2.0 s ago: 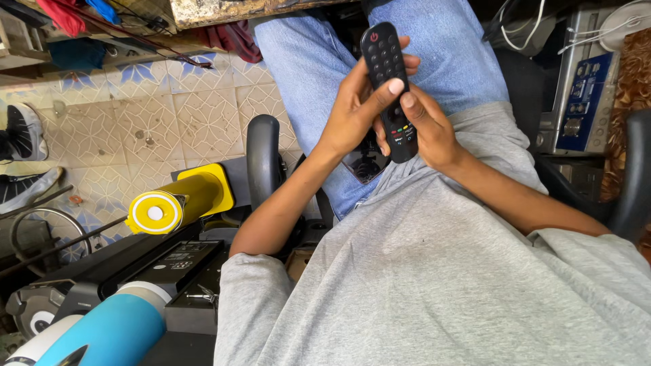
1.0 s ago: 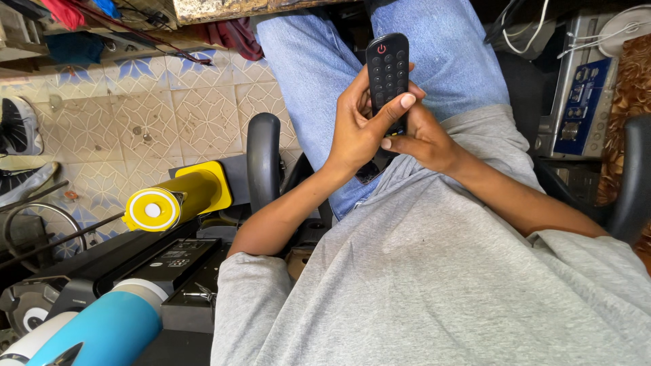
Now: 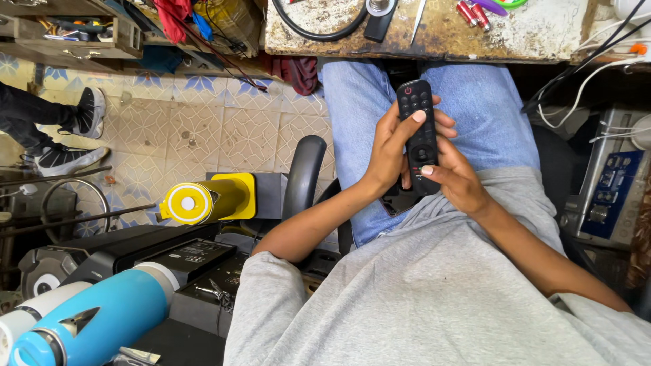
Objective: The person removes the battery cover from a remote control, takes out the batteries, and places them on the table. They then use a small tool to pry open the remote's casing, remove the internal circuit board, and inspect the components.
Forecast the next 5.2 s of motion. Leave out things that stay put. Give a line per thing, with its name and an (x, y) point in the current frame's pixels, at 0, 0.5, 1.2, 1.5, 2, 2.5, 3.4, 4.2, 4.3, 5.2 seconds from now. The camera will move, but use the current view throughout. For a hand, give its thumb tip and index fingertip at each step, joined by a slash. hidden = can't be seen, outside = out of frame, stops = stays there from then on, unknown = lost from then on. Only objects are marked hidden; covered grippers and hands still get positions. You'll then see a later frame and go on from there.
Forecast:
black remote control: (420, 136) (408, 128) (402, 138) (380, 134) (371, 146) (372, 148) (382, 151) (378, 142) (378, 141) (372, 145)
green AA battery: hidden hidden hidden (409, 170) (374, 193) (372, 195) (375, 195) stops
left hand: (423, 120)/(439, 103) (419, 114)/(431, 104) (412, 117)/(426, 122) (340, 97)/(382, 126) (341, 95)/(386, 129) (344, 95)/(388, 135) (358, 98)/(396, 138) (352, 90)/(394, 126) (352, 90)/(392, 125) (345, 92)/(375, 142)
right hand: (423, 177)/(416, 140) (410, 178)/(408, 147) (405, 193)/(403, 169) (400, 200)/(411, 168) (383, 222)/(391, 201) (384, 225)/(401, 198) (389, 231)/(406, 193) (384, 218)/(386, 194) (384, 218)/(385, 191) (385, 220)/(396, 194)

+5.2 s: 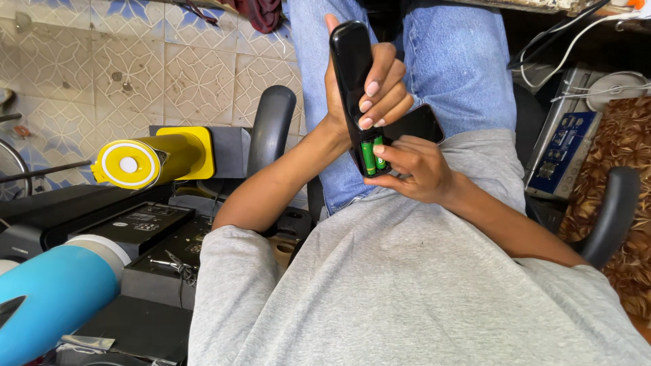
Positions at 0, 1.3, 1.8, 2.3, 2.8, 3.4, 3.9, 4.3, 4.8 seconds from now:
black remote control: (359, 99) (430, 78) (436, 78) (438, 79) (440, 76) (440, 77) (437, 77) (429, 78) (427, 77)
left hand: (330, 23)/(368, 96) (433, 102)/(452, 51) (435, 111)/(459, 58) (440, 110)/(461, 53) (439, 99)/(463, 50) (443, 97)/(461, 56) (441, 90)/(464, 60) (424, 76)/(459, 58) (424, 73)/(457, 48)
right hand: (365, 184)/(381, 157) (424, 119)/(402, 99) (430, 120)/(406, 102) (432, 121)/(406, 102) (432, 118)/(411, 102) (431, 119)/(412, 103) (431, 117)/(410, 99) (426, 116)/(403, 110) (421, 115)/(401, 110)

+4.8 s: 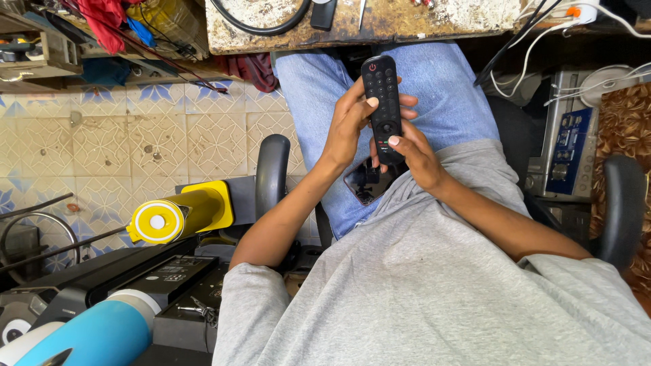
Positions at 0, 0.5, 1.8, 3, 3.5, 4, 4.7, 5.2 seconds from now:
black remote control: (384, 110) (370, 122) (370, 95) (364, 96) (345, 94) (331, 90) (319, 77) (326, 74)
green AA battery: hidden hidden (390, 129) (363, 134) (365, 131) hidden hidden hidden
green AA battery: hidden hidden hidden (369, 132) (359, 123) (346, 117) (335, 111) (342, 119)
left hand: (377, 107)/(401, 83) (362, 93)/(378, 77) (381, 105)/(358, 65) (357, 88)/(375, 104) (333, 84)/(354, 71) (313, 79)/(341, 66) (301, 67)/(330, 51) (312, 67)/(336, 48)
right hand: (389, 141)/(373, 139) (374, 152)/(364, 155) (371, 148)/(389, 98) (377, 155)/(364, 155) (380, 142)/(381, 136) (353, 10)/(359, 13) (343, 107)/(340, 103) (340, 117)/(353, 111)

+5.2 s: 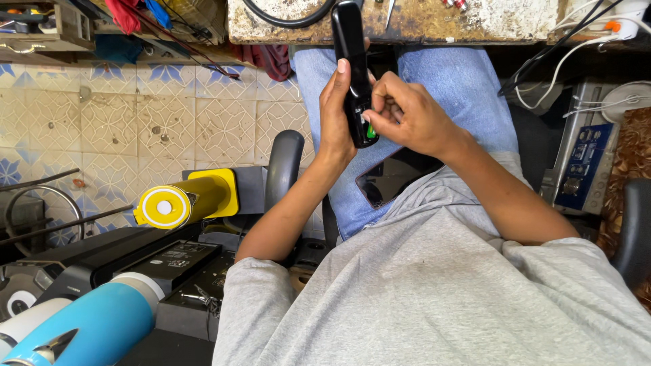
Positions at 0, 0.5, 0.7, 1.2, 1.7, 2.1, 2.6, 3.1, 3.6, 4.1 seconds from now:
black remote control: (355, 75) (347, 80) (347, 81) (353, 86) (355, 88) (353, 91) (358, 112) (373, 140) (379, 153) (379, 142)
green AA battery: (371, 126) outside outside outside stops
small metal pry tool: hidden hidden hidden hidden hidden hidden hidden (397, 105) (408, 136) (404, 118)
left hand: (342, 68)/(367, 48) (333, 72)/(355, 60) (334, 71)/(356, 62) (344, 74)/(364, 69) (346, 76)/(365, 70) (357, 76)/(367, 71) (356, 76)/(384, 63) (338, 94)/(397, 127) (352, 105)/(401, 146) (364, 104)/(401, 134)
right hand: (365, 121)/(379, 116) outside outside outside outside outside (425, 35)/(423, 32) (404, 110)/(398, 95) (397, 138)/(390, 134) (406, 127)/(400, 124)

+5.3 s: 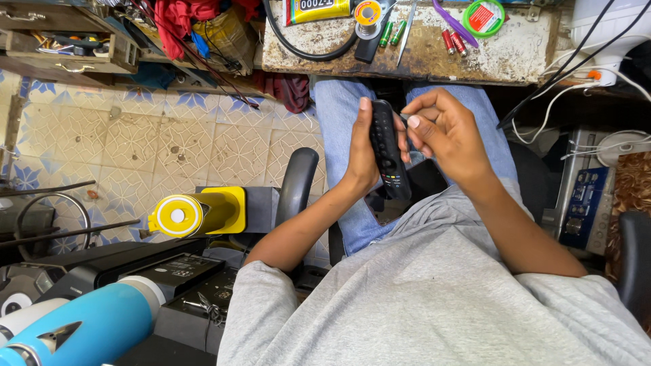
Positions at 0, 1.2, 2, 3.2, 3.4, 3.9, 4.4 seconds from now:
small metal pry tool: (409, 118) (394, 138) (390, 132) (396, 138) (396, 139) (395, 139) (388, 131)
left hand: (364, 105)/(405, 132) (352, 112)/(388, 131) (366, 112)/(383, 133) (344, 102)/(385, 128) (346, 103)/(386, 128) (358, 110)/(387, 131) (356, 113)/(379, 127)
right hand: (413, 124)/(409, 114) (397, 143)/(390, 139) (398, 139)/(394, 133) (392, 142)/(390, 136) (393, 144)/(389, 138) (396, 145)/(393, 141) (396, 139)/(393, 133)

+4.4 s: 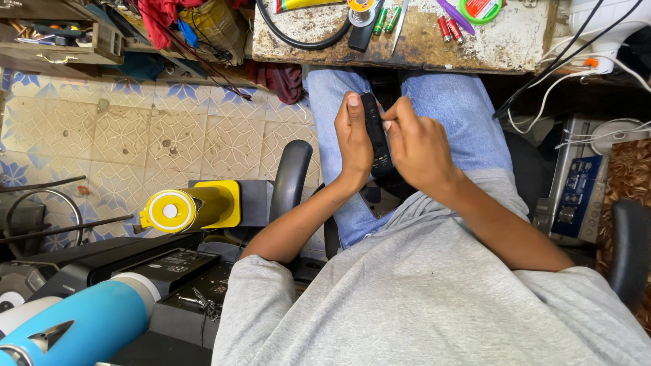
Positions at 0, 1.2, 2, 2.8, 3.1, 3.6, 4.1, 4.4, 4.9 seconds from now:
black remote control: (375, 135) (378, 135) (366, 133) (363, 127) (361, 124) (361, 127) (369, 131) (368, 129) (363, 122)
small metal pry tool: (384, 121) (396, 122) (390, 155) (384, 144) (380, 134) (391, 137) (393, 143) (392, 139) (382, 137)
left hand: (350, 103)/(374, 117) (365, 83)/(379, 112) (339, 84)/(358, 101) (368, 95)/(365, 106) (355, 94)/(353, 104) (353, 86)/(356, 102) (361, 83)/(370, 115) (360, 80)/(367, 110) (351, 83)/(355, 105)
right hand: (391, 129)/(389, 124) (389, 128)/(388, 124) (385, 160)/(383, 157) (387, 152)/(386, 145) (385, 142)/(383, 140) (389, 143)/(386, 140) (391, 148)/(393, 149) (387, 146)/(390, 145) (389, 145)/(388, 144)

